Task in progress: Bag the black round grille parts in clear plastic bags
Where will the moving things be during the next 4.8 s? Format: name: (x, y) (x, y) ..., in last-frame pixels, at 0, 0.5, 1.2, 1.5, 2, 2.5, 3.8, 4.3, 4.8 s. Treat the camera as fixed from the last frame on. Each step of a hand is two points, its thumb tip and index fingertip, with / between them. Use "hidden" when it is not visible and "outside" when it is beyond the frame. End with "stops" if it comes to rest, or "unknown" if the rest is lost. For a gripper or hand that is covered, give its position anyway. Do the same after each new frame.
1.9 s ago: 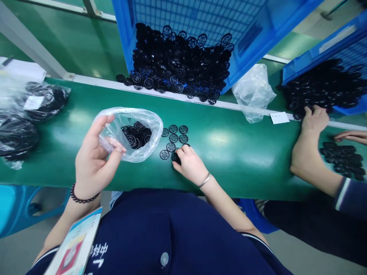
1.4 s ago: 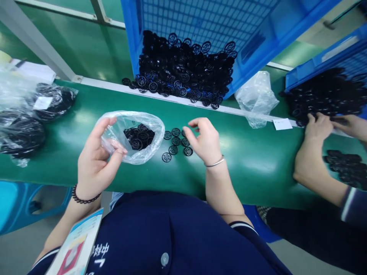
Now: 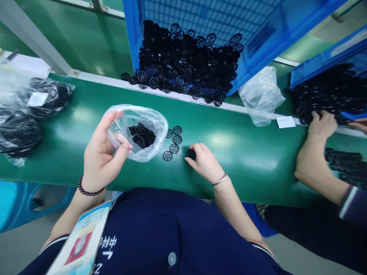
clear plastic bag of black grille parts: (139, 134) (137, 137) (137, 137) (138, 137) (133, 140) (135, 138) (190, 157) hidden (241, 210)
left hand: (133, 143)/(119, 111) (129, 147)/(114, 115) (129, 146)/(113, 114) (130, 146)/(115, 114) (123, 147)/(104, 115) (124, 146)/(108, 116) (139, 141)/(141, 131) unknown
right hand: (186, 157)/(186, 149) (169, 159)/(164, 156) (179, 140)/(180, 135) (174, 153)/(170, 149) (177, 130)/(171, 123) (168, 136)/(164, 134) unknown

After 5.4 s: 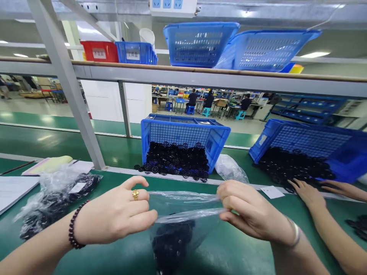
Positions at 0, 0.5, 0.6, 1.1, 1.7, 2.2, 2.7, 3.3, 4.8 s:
clear plastic bag of black grille parts: (181, 228) (174, 215) (170, 211) (171, 223) (166, 227) (168, 238) (169, 236) (169, 238) (165, 241)
right hand: (220, 208)/(227, 213) (180, 227)/(180, 203) (176, 221)/(174, 200) (203, 192)/(193, 198) (185, 202)/(180, 207) (168, 214)/(165, 208) (184, 207)/(174, 208) (176, 222)/(168, 218) (171, 229)/(175, 220)

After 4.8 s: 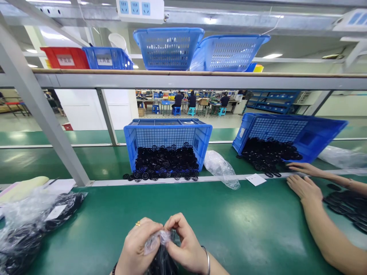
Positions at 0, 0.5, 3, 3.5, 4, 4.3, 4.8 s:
clear plastic bag of black grille parts: (161, 254) (166, 256) (66, 225) stops
bunch of black round grille parts: hidden hidden (161, 175) (166, 176) (165, 177) (164, 180) (163, 195)
left hand: (157, 233)/(162, 227) (156, 237)/(164, 238) (129, 175)/(125, 171) (142, 175)/(137, 171) (149, 172)/(149, 171) (151, 172)/(154, 171) (152, 174)/(160, 177)
right hand: (164, 240)/(168, 229) (166, 227)/(167, 235) (237, 167)/(230, 182) (191, 169)/(193, 170) (181, 170)/(183, 169) (176, 169)/(175, 169) (168, 176)/(163, 177)

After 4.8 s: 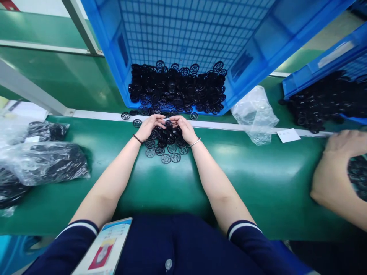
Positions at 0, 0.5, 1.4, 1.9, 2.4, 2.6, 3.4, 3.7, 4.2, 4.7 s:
bunch of black round grille parts: (167, 139) (167, 161) stops
left hand: (154, 112)/(165, 117) (163, 151)/(164, 135) (164, 198)/(167, 196) (155, 174)/(157, 165) (158, 190)/(161, 184) (159, 196)/(162, 190) (170, 188)/(170, 183) (174, 190)/(173, 184) (178, 184)/(179, 181) (179, 186)/(180, 182)
right hand: (178, 118)/(170, 118) (172, 146)/(167, 136) (171, 203)/(170, 202) (183, 176)/(183, 171) (193, 183)/(192, 178) (182, 192)/(180, 189) (188, 191)/(194, 186) (192, 192)/(194, 185) (196, 177)/(194, 176) (188, 170)/(187, 164)

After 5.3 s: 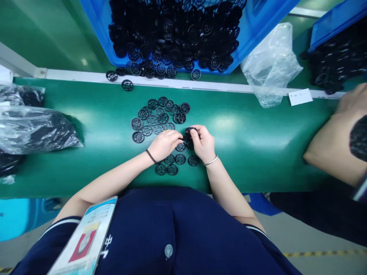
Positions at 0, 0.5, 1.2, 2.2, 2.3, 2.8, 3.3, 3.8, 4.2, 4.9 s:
left hand: (180, 139)/(181, 138) (172, 137)/(173, 137) (163, 141)/(163, 139) (165, 135)/(167, 131) (150, 132)/(151, 129) (151, 142)/(149, 133) (138, 145)/(137, 139) (122, 140)/(124, 138) (126, 138)/(128, 137) (135, 126)/(139, 125)
right hand: (191, 130)/(188, 128) (186, 131)/(184, 130) (169, 138)/(169, 137) (183, 126)/(181, 125) (172, 128)/(168, 125) (163, 129)/(160, 127) (153, 135)/(151, 134) (135, 142)/(138, 140) (137, 137)/(137, 134) (148, 125)/(146, 125)

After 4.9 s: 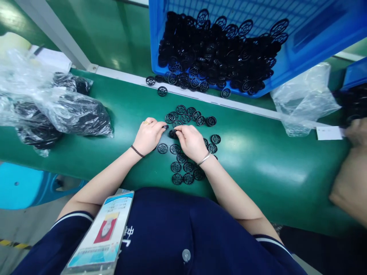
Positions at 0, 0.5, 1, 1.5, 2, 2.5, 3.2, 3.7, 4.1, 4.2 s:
left hand: (163, 128)/(166, 127) (171, 123)/(170, 114) (167, 129)/(166, 127) (175, 124)/(176, 123) (171, 134)/(169, 137) (196, 116)/(195, 120) (186, 124)/(189, 124) (180, 109)/(182, 107) (172, 114)/(175, 111) (169, 118)/(170, 117)
right hand: (177, 130)/(173, 129) (178, 129)/(178, 127) (180, 129)/(180, 130) (184, 126)/(182, 122) (187, 130)/(186, 129) (196, 127)/(197, 126) (204, 126)/(202, 126) (210, 122)/(210, 122) (235, 117)/(231, 118) (237, 121)/(232, 122)

